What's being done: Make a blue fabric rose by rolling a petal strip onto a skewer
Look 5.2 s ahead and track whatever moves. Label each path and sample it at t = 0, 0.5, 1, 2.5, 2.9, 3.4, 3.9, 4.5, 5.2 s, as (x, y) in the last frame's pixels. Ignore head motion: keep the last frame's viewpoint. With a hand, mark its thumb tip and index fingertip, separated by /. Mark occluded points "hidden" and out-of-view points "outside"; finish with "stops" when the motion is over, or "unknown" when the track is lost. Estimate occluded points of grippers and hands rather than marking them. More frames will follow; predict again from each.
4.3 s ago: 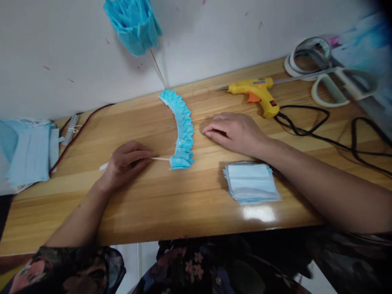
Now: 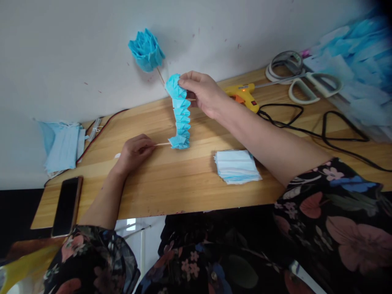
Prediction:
blue fabric petal strip: (181, 112) (179, 115) (179, 116) (183, 125) (183, 125) (182, 126) (183, 125) (182, 126) (182, 128)
right hand: (179, 81)/(183, 84) (171, 87)/(178, 88) (170, 91)/(178, 90) (195, 133)/(185, 142) (195, 135)/(185, 141) (195, 135)/(185, 141) (202, 124)/(187, 128) (202, 125)/(189, 129) (191, 136)/(181, 144)

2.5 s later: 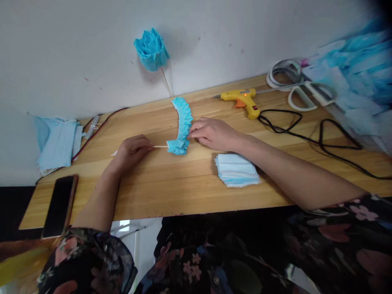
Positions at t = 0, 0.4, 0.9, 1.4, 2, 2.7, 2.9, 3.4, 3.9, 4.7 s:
right hand: (197, 135)/(186, 143) (197, 137)/(186, 142) (196, 137)/(186, 142) (204, 126)/(189, 129) (204, 127)/(190, 130) (192, 137)/(182, 145) (192, 133)/(180, 139) (192, 135)/(179, 141) (190, 135)/(179, 141) (194, 129)/(179, 131)

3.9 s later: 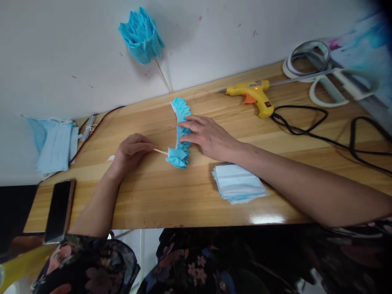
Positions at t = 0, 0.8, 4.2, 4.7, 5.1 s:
wooden skewer: (160, 151) (158, 150) (115, 177) (153, 149) (155, 149)
right hand: (191, 137)/(178, 143) (194, 131)/(177, 134) (220, 98)/(213, 114) (215, 103)/(210, 118) (196, 129)/(194, 130)

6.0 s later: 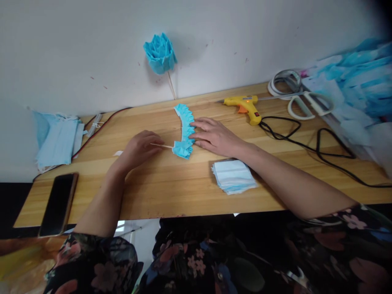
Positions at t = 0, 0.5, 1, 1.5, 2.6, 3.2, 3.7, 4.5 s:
yellow hot glue gun: (246, 105) (246, 105) (246, 105) (246, 105) (245, 105) (228, 104) (236, 87) (212, 120)
right hand: (195, 142)/(188, 140) (195, 142)/(188, 139) (195, 142)/(188, 139) (195, 140)/(187, 138) (255, 100)/(260, 108) (239, 112)/(241, 107) (229, 100)/(227, 104) (213, 131)/(211, 132)

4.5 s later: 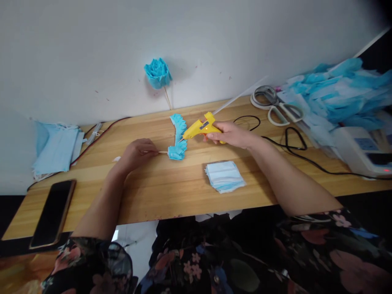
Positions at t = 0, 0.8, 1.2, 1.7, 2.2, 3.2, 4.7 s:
yellow hot glue gun: (203, 127) (199, 130) (200, 130) (201, 126) (198, 128) (199, 130) (225, 114)
right hand: (204, 136)/(204, 138) (201, 139)/(204, 142) (201, 139)/(205, 141) (204, 136)/(203, 136) (201, 136)/(201, 135) (202, 137)/(206, 136) (230, 110)/(232, 113)

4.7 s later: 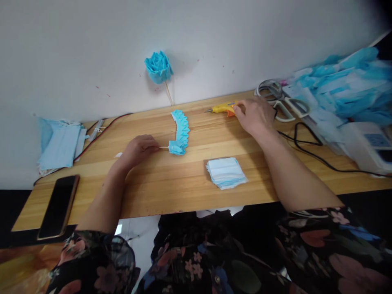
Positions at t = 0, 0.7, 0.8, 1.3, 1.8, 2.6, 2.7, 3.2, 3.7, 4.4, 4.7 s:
yellow hot glue gun: (228, 109) (228, 108) (228, 108) (228, 108) (228, 108) (229, 108) (229, 108) (229, 108) (230, 110) (222, 103) (233, 83)
right hand: (233, 106)/(235, 108) (229, 106)/(228, 109) (229, 106)/(228, 109) (229, 109)/(226, 111) (229, 110)/(226, 111) (219, 114)/(213, 116) (209, 124)/(202, 126) (200, 138)/(191, 139) (239, 106)/(242, 114) (231, 107)/(231, 108) (233, 100)/(235, 96)

